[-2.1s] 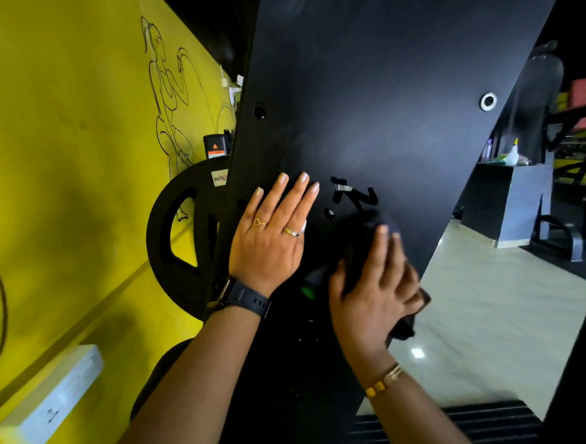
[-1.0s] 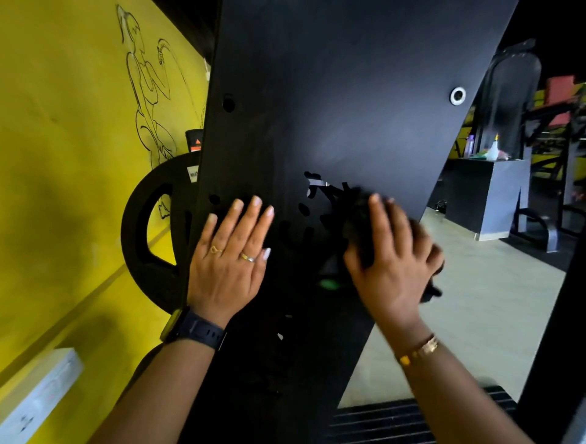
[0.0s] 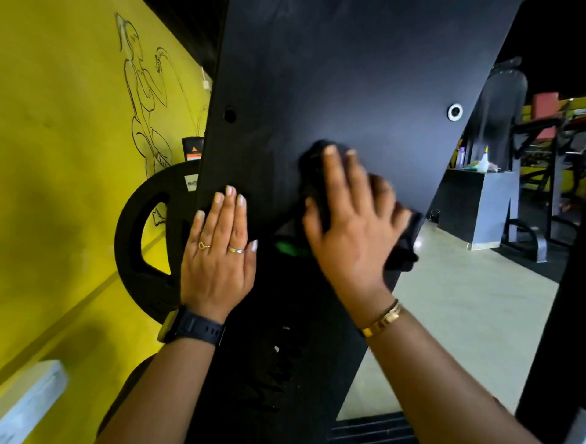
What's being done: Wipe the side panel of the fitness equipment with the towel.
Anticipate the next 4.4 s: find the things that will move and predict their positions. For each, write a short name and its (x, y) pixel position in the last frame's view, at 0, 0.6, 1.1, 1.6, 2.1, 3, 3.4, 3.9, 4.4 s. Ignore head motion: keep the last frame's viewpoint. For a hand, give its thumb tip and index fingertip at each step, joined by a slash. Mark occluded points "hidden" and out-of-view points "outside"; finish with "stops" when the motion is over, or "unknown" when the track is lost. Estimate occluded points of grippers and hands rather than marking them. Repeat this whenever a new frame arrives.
black towel with green trim: (353, 209) (296, 160) (391, 156) (339, 260) (339, 300) (327, 237) (324, 308) (336, 287) (279, 316)
left hand: (250, 232)/(232, 190) (250, 232)/(224, 189) (251, 231)/(227, 190) (250, 231)/(226, 190) (250, 233)/(226, 191) (240, 240)/(230, 202) (235, 246)/(226, 210) (234, 249)/(229, 213) (238, 232)/(256, 199)
right hand: (312, 198)/(334, 150) (243, 160)/(224, 107) (372, 145)/(402, 90) (298, 261)/(300, 218) (309, 289)/(343, 248) (300, 230)/(306, 186) (285, 325)/(274, 291) (284, 301)/(311, 259) (238, 330)/(232, 296)

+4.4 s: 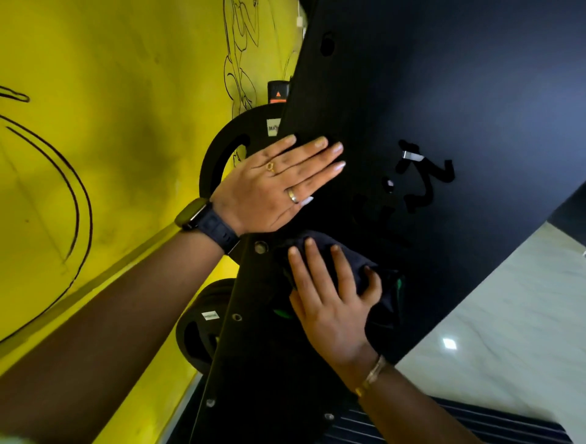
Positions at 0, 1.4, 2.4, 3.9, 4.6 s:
black towel with green trim: (339, 279) (286, 315) (380, 340) (419, 276) (388, 288)
left hand: (313, 185)/(339, 151) (303, 196)/(328, 169) (309, 248)/(322, 217) (301, 249)/(316, 223) (296, 257)/(307, 229)
right hand: (296, 281)/(296, 249) (254, 340)/(230, 307) (346, 341)/(363, 311) (391, 275)/(453, 252) (355, 282)/(403, 259)

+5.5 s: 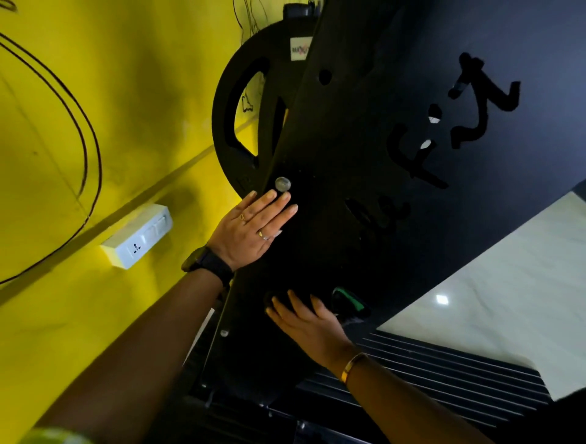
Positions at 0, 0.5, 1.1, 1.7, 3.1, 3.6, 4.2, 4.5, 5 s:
black towel with green trim: (320, 307) (286, 295) (277, 300) (340, 309) (380, 290) (412, 236) (455, 202) (398, 169) (420, 126)
left hand: (279, 223)/(295, 201) (266, 218)/(290, 202) (275, 239)/(290, 217) (290, 251)/(293, 222) (314, 243)/(322, 214) (315, 243)/(320, 213) (312, 241)/(311, 210) (308, 237)/(295, 203) (308, 238)/(293, 204)
right hand: (300, 329)/(273, 302) (263, 315)/(243, 291) (258, 324)/(236, 301) (309, 319)/(288, 302) (337, 293)/(360, 265) (393, 230)/(453, 200) (441, 194)/(504, 164) (346, 168)/(338, 122) (372, 134)/(363, 76)

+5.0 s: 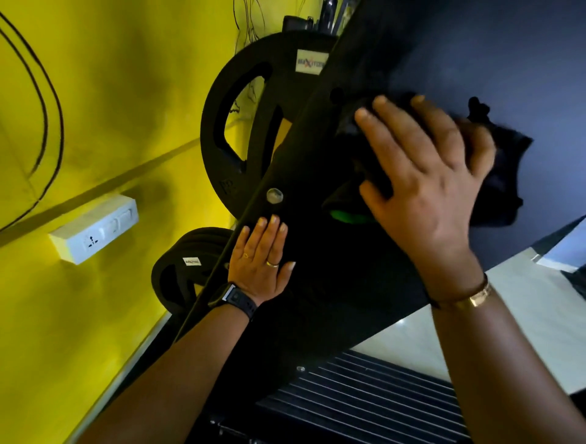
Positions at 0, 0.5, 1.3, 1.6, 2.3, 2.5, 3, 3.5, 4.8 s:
black towel with green trim: (426, 160) (395, 210) (380, 258) (492, 200) (395, 293) (464, 236) (359, 322) (437, 261) (314, 347)
left hand: (293, 255)/(283, 218) (292, 256)/(283, 220) (292, 253)/(286, 216) (317, 225)/(320, 188) (319, 227)/(325, 189) (319, 225)/(327, 188) (317, 226)/(324, 189) (318, 226)/(324, 191) (284, 277)/(298, 253)
right hand: (376, 160)/(377, 103) (346, 218)/(344, 170) (332, 251)/(347, 218) (471, 179)/(540, 138) (349, 285)/(373, 258) (439, 224)/(497, 193) (319, 319)/(325, 293) (390, 257)/(440, 228) (287, 350)/(281, 335)

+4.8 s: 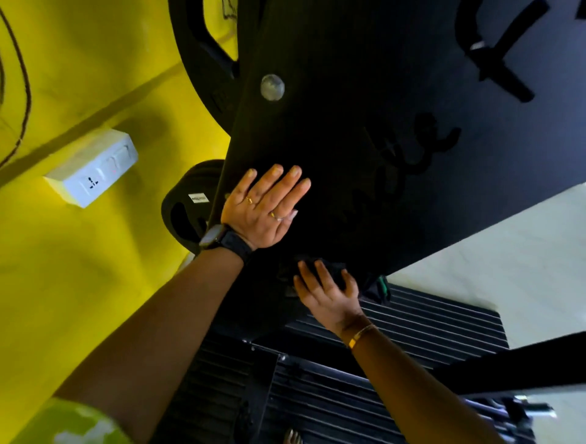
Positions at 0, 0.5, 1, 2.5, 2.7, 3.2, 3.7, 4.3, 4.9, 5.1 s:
black towel with green trim: (334, 282) (366, 255) (337, 269) (283, 263) (273, 273) (231, 251) (283, 279) (284, 301) (302, 300) (298, 310)
left hand: (296, 207)/(310, 175) (298, 208)/(311, 176) (294, 209)/(307, 178) (278, 223)/(288, 194) (284, 241)/(302, 214) (278, 247)/(296, 217) (278, 245)/(295, 215) (278, 247)/(292, 218) (261, 276)/(273, 267) (260, 276)/(272, 266)
right hand: (304, 286)/(298, 271) (315, 258)/(341, 235) (311, 272)/(303, 255) (262, 285)/(240, 268) (271, 295)/(244, 285) (202, 271)/(194, 248) (257, 292)/(250, 273) (273, 313)/(256, 302) (280, 308)/(281, 301) (279, 314)/(284, 305)

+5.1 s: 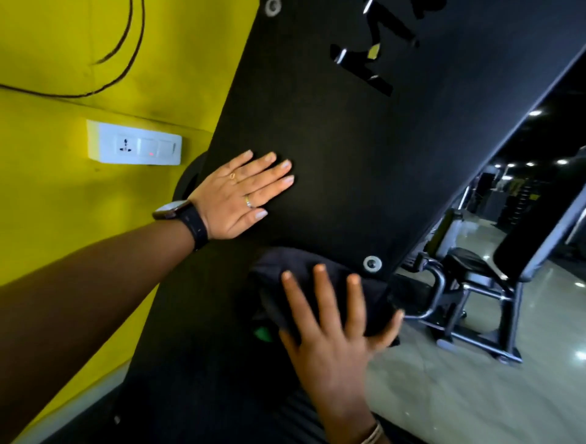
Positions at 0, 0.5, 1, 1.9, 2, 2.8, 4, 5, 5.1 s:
black towel with green trim: (320, 298) (268, 330) (212, 291) (199, 334) (224, 337) (299, 291) (309, 330) (259, 337) (232, 369)
left hand: (269, 207)/(293, 172) (263, 207)/(284, 170) (261, 209)/(286, 173) (262, 207)/(285, 174) (262, 209)/(285, 175) (260, 209)/(287, 177) (258, 210)/(283, 180) (240, 286)/(263, 268) (238, 287)/(263, 269)
right hand: (283, 307)/(297, 270) (236, 350)/(234, 307) (185, 304)/(182, 273) (197, 356)/(186, 327) (219, 363)/(208, 324) (263, 304)/(263, 261) (269, 335)/(283, 304) (236, 359)/(244, 322) (231, 398)/(223, 353)

